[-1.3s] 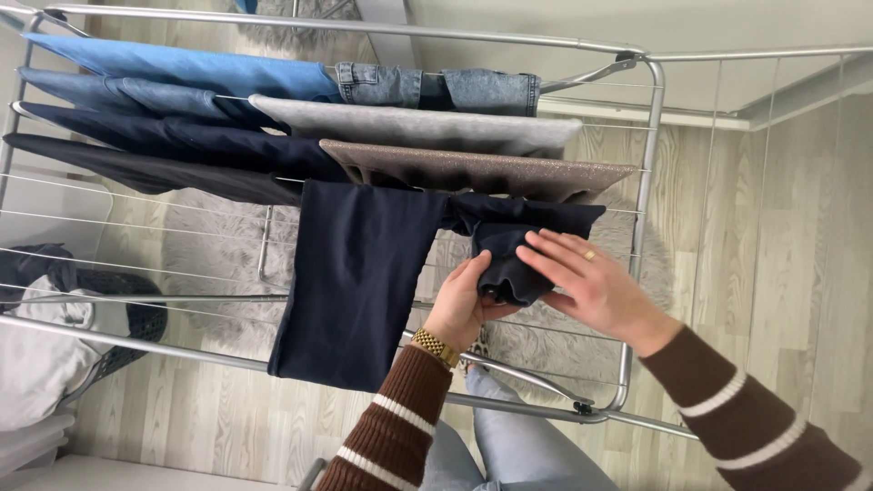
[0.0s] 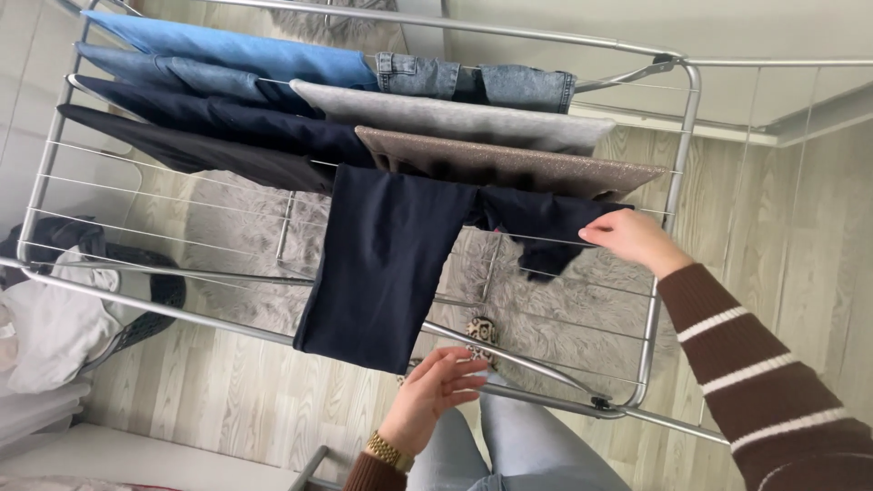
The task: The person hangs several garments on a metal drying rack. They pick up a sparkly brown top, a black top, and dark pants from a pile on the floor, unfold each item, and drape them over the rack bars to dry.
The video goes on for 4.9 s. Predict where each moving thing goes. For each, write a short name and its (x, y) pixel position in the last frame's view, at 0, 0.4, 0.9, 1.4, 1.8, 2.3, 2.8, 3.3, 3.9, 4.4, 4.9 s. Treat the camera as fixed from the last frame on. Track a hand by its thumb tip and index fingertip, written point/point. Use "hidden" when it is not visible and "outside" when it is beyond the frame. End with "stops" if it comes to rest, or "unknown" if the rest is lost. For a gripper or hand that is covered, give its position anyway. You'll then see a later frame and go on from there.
dark navy pants: (450, 225) (444, 222) (444, 222) (448, 241) (438, 248) (435, 241) (444, 225) (449, 208) (476, 208) (492, 214) (499, 210)
left hand: (451, 356)/(470, 356) (390, 383)/(408, 386) (323, 370)/(310, 361) (352, 381)/(346, 355) (334, 392)/(352, 378) (303, 326)/(325, 314) (325, 241)/(334, 225) (333, 208)/(355, 211) (320, 212)/(346, 226) (314, 219)/(334, 225) (332, 190)/(334, 183)
right hand: (580, 233)/(584, 237) (528, 230)/(519, 222) (404, 219)/(384, 213) (385, 210)/(370, 204) (394, 205)/(382, 197) (405, 207)/(395, 204) (413, 199)/(408, 193) (380, 254)/(360, 221) (401, 203)/(405, 185) (416, 205)/(424, 194) (459, 214)/(484, 209)

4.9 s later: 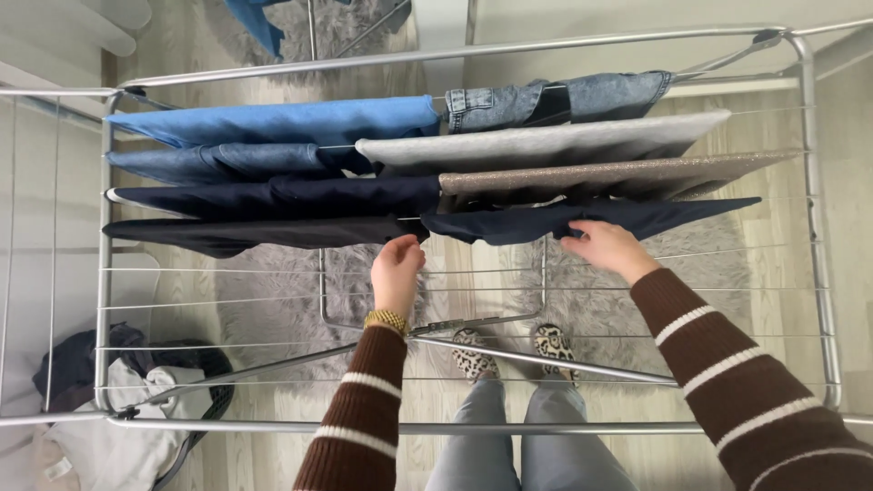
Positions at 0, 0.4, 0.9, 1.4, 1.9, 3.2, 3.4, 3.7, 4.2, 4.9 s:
dark navy pants: (566, 220) (557, 218) (559, 220) (557, 220) (552, 226) (571, 228) (582, 228) (567, 222) (555, 224) (555, 224)
left hand: (418, 248)/(414, 239) (437, 238)/(423, 225) (419, 221)/(415, 217) (459, 239)/(461, 233) (555, 239)/(552, 231) (567, 225)/(552, 225) (589, 212)/(576, 212) (579, 229)/(573, 217) (572, 255)/(575, 244) (497, 348)/(501, 339)
right hand: (557, 241)/(572, 227) (561, 242)/(573, 223) (562, 229)/(564, 219) (607, 233)/(610, 228) (720, 225)/(726, 215) (727, 219)/(730, 216) (750, 215)/(752, 216) (743, 217)/(745, 218) (742, 219)/(744, 217) (727, 237)/(720, 235)

